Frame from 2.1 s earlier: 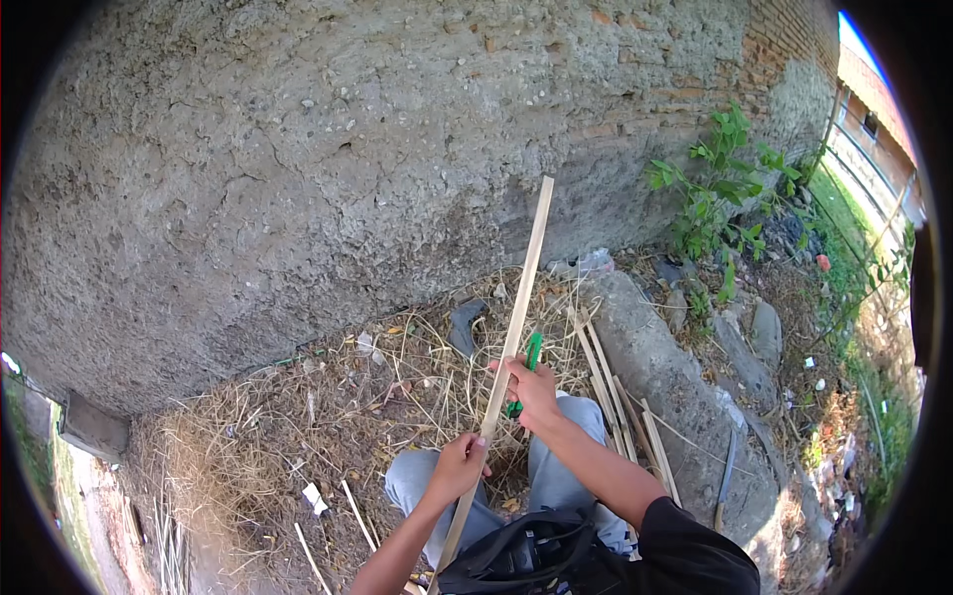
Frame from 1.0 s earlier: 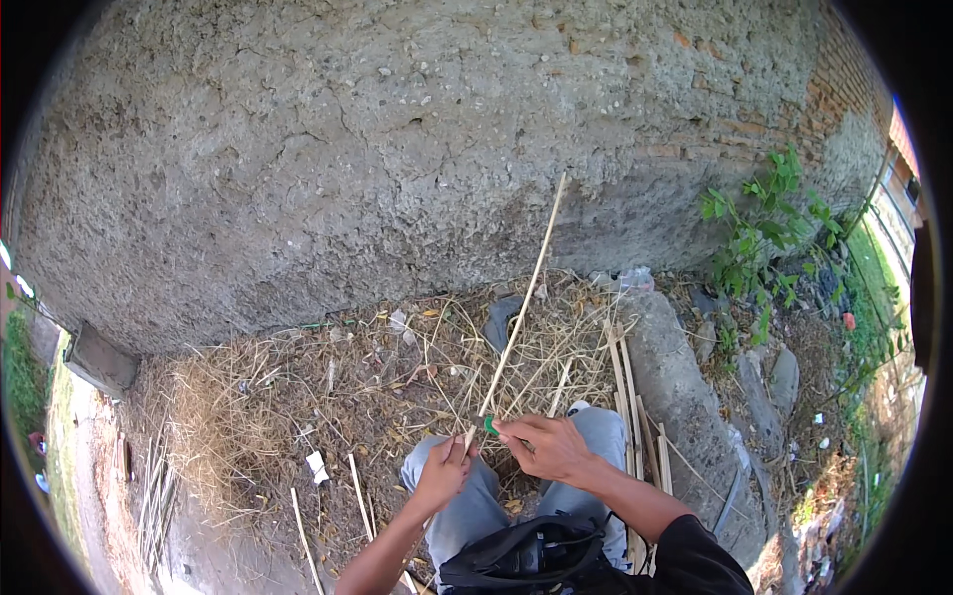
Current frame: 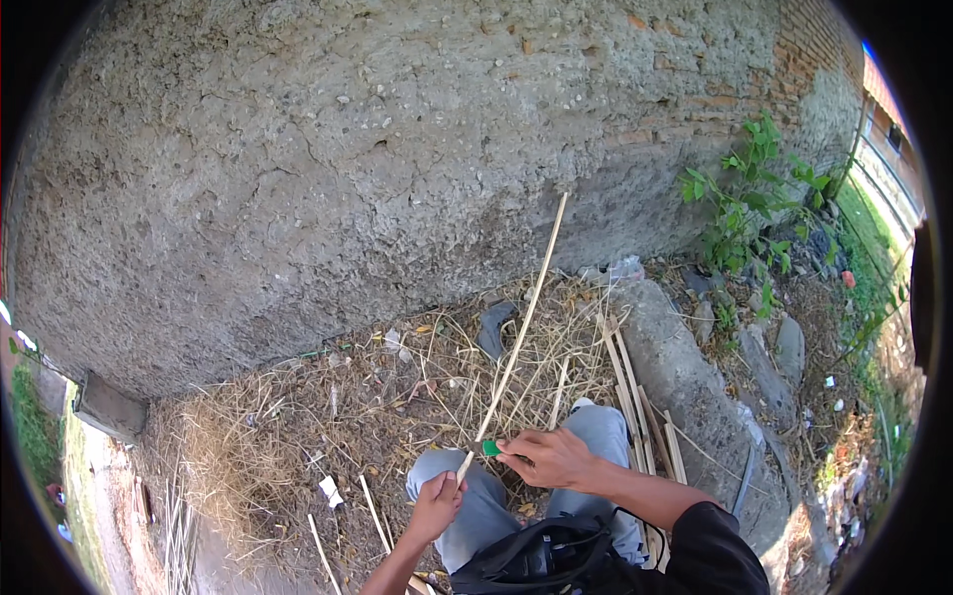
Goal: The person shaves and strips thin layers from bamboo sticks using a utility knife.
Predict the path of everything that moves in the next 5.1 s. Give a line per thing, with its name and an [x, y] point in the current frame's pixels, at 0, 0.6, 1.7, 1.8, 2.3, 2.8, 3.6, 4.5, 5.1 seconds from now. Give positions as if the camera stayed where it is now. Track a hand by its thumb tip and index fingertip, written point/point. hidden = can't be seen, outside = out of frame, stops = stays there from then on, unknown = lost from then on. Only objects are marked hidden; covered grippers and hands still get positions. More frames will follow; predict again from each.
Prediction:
long bamboo strip: [500, 388] [504, 402] [503, 394] [505, 387] [492, 392] [507, 407] [511, 397] [517, 412] [483, 374]
green utility knife: [497, 449] [568, 319] [539, 392] [507, 446] [499, 435] [598, 276] [518, 422] [578, 335] [604, 334]
right hand: [504, 458]/[505, 445] [572, 320]/[574, 313] [544, 387]/[545, 377] [512, 453]/[510, 439] [505, 442]/[504, 428] [592, 279]/[596, 275] [522, 423]/[522, 415] [575, 339]/[579, 333] [602, 315]/[601, 326]

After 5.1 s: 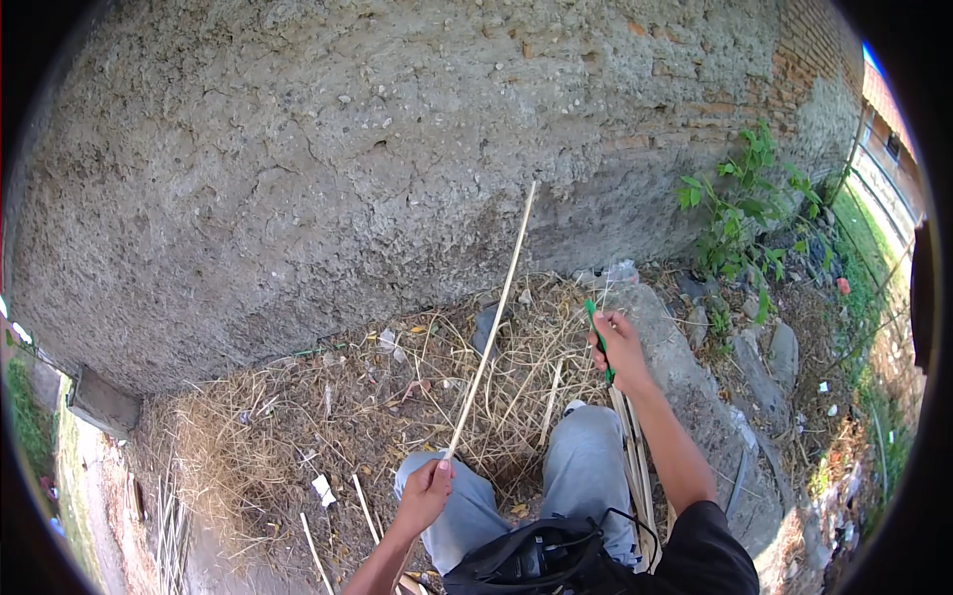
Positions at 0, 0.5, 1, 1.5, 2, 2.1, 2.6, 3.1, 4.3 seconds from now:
long bamboo strip: [478, 375] [485, 378] [479, 383] [502, 410] [493, 393] [501, 387] [499, 368] [491, 380] [473, 407]
green utility knife: [599, 336] [495, 421] [493, 415] [551, 363] [542, 350] [549, 351] [500, 432] [503, 419] [590, 322]
left hand: [446, 462]/[452, 479] [465, 440]/[461, 454] [463, 455]/[457, 463] [456, 507]/[448, 512] [448, 502]/[440, 503] [451, 496]/[443, 497] [475, 451]/[472, 457] [468, 463]/[462, 469] [421, 518]/[417, 519]
right hand: [597, 318]/[595, 328] [497, 431]/[501, 419] [499, 422]/[500, 407] [544, 370]/[549, 357] [541, 359]/[546, 349] [544, 363]/[545, 359] [506, 444]/[508, 427] [508, 430]/[509, 414] [593, 323]/[594, 331]

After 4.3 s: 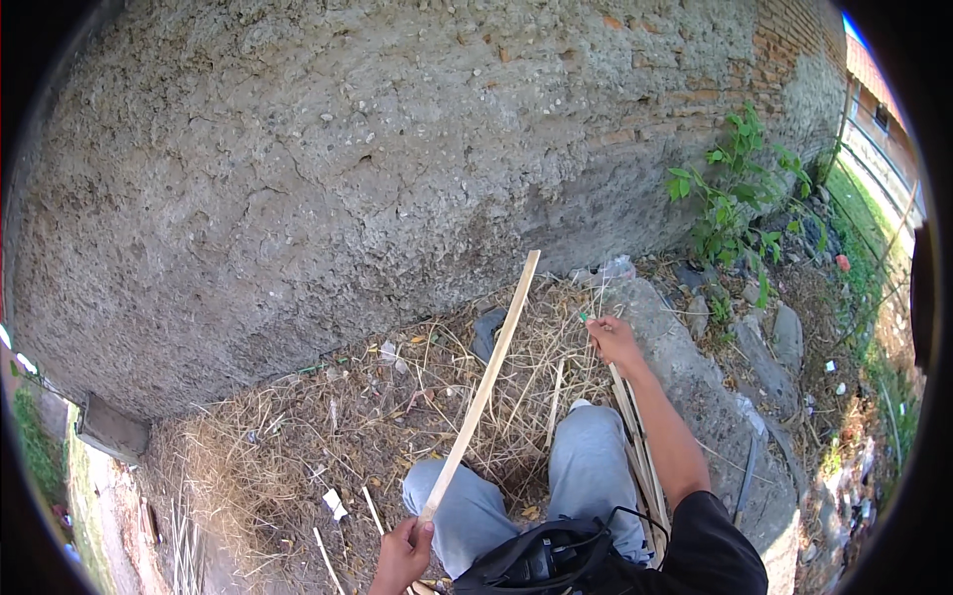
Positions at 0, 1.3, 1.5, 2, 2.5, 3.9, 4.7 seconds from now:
long bamboo strip: [475, 414] [489, 377] [495, 379] [491, 381] [509, 410] [477, 350] [489, 397]
green utility knife: [588, 321] [494, 420] [501, 413] [503, 399] [560, 334] [569, 313] [610, 340]
left hand: [428, 525]/[425, 527] [474, 438]/[474, 454] [479, 439]/[474, 454] [473, 454]/[465, 469] [462, 509]/[450, 519] [437, 391]/[436, 397] outside
right hand: [591, 322]/[593, 330] [497, 427]/[499, 416] [503, 423]/[503, 410] [504, 405]/[507, 393] [559, 340]/[564, 332] [555, 299]/[546, 310] [603, 321]/[594, 325]

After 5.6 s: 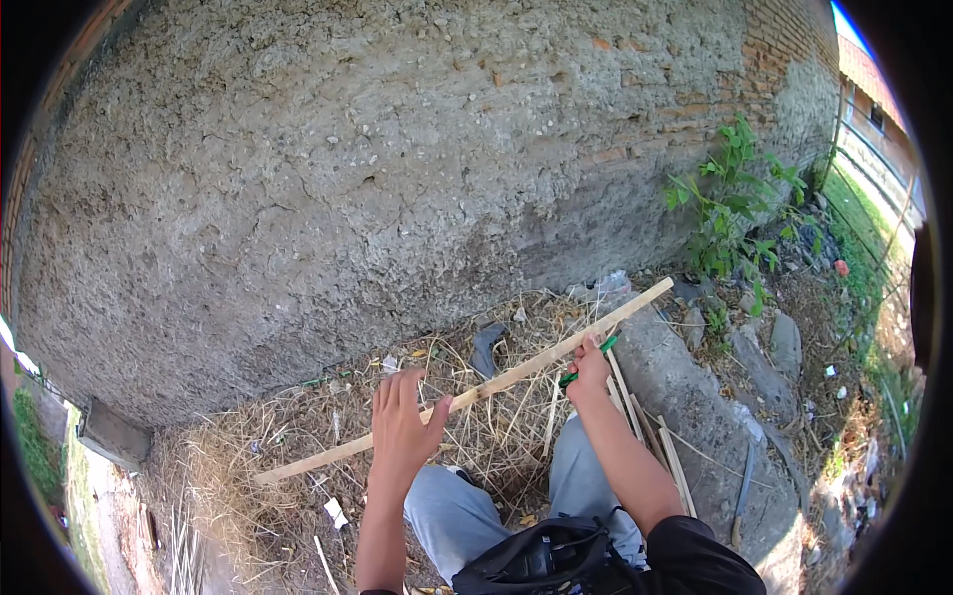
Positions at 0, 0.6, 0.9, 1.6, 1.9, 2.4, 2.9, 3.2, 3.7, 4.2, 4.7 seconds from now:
long bamboo strip: [479, 393] [498, 399] [497, 392] [486, 399] [484, 399] [486, 397] [487, 398] [489, 401] [494, 393] [479, 393] [482, 401]
green utility knife: [599, 354] [576, 348] [575, 347] [581, 350] [579, 350] [576, 350] [573, 350] [568, 347] [508, 404] [501, 408] [506, 412]
left hand: [447, 402]/[418, 380] [474, 429]/[461, 433] [470, 430]/[457, 427] [467, 425]/[458, 414] [465, 425]/[456, 416] [464, 426]/[455, 418] [456, 426]/[449, 423] [473, 431]/[460, 436] [467, 421]/[478, 446] stops
right hand: [588, 337]/[581, 341] [569, 331]/[566, 342] [555, 339]/[559, 343] [561, 340]/[565, 345] [559, 340]/[563, 344] [554, 341]/[559, 346] [548, 342]/[551, 349] [549, 342]/[546, 345] [511, 407]/[518, 403] stops

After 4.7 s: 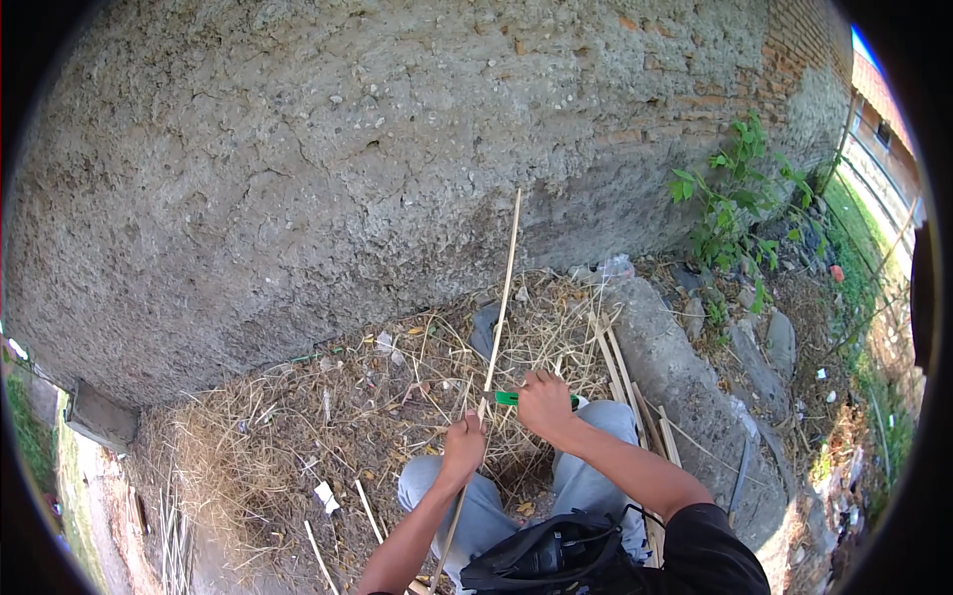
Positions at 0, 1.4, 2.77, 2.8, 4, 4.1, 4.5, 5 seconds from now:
long bamboo strip: [487, 387] [479, 405] [452, 455] [450, 451] [509, 390] [506, 384] [487, 342] [485, 364]
green utility knife: [512, 399] [512, 360] [578, 345] [575, 343] [622, 335] [623, 334] [636, 335] [637, 339]
left hand: [470, 410]/[481, 434] [461, 423]/[473, 451] [372, 554]/[370, 553] [373, 546]/[369, 549] [428, 398]/[425, 400] [429, 397]/[426, 398] [423, 398]/[416, 394] [420, 397]/[406, 379]
right hand: [520, 395]/[522, 392] [516, 362]/[520, 365] [583, 351]/[590, 349] [578, 350]/[586, 348] [600, 316]/[595, 323] [603, 316]/[598, 323] [621, 316]/[615, 324] [625, 317]/[620, 322]

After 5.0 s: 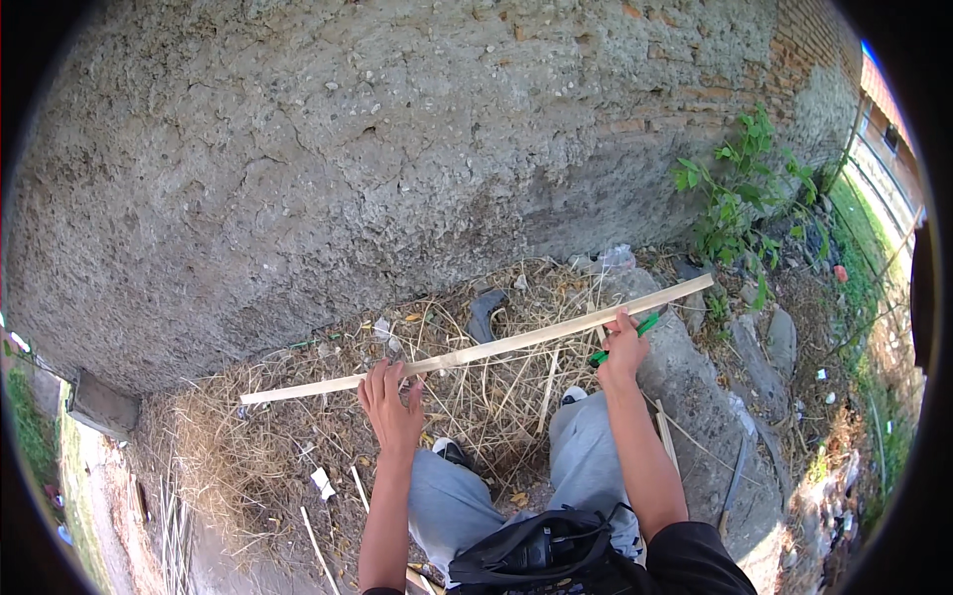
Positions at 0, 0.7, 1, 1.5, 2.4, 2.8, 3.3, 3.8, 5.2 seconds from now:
long bamboo strip: [479, 353] [491, 371] [504, 387] [492, 380] [479, 390] [484, 391] [490, 395] [497, 418] [446, 443]
green utility knife: [634, 332] [624, 325] [594, 321] [516, 381] [503, 384] [508, 380] [525, 346] [558, 322] [568, 326]
left hand: [413, 385]/[398, 366] [413, 408]/[416, 399] [468, 445]/[452, 451] [499, 418]/[480, 433] [483, 423]/[468, 427] [486, 420]/[473, 428] [485, 439]/[470, 444] [468, 493]/[453, 495] [388, 540]/[389, 543]
right hand: [623, 309]/[618, 314] [615, 302]/[605, 301] [574, 317]/[569, 317] [521, 388]/[523, 381] [507, 383]/[513, 387] [509, 379]/[515, 383] [528, 345]/[531, 349] [560, 318]/[561, 322] [561, 335]/[571, 334]

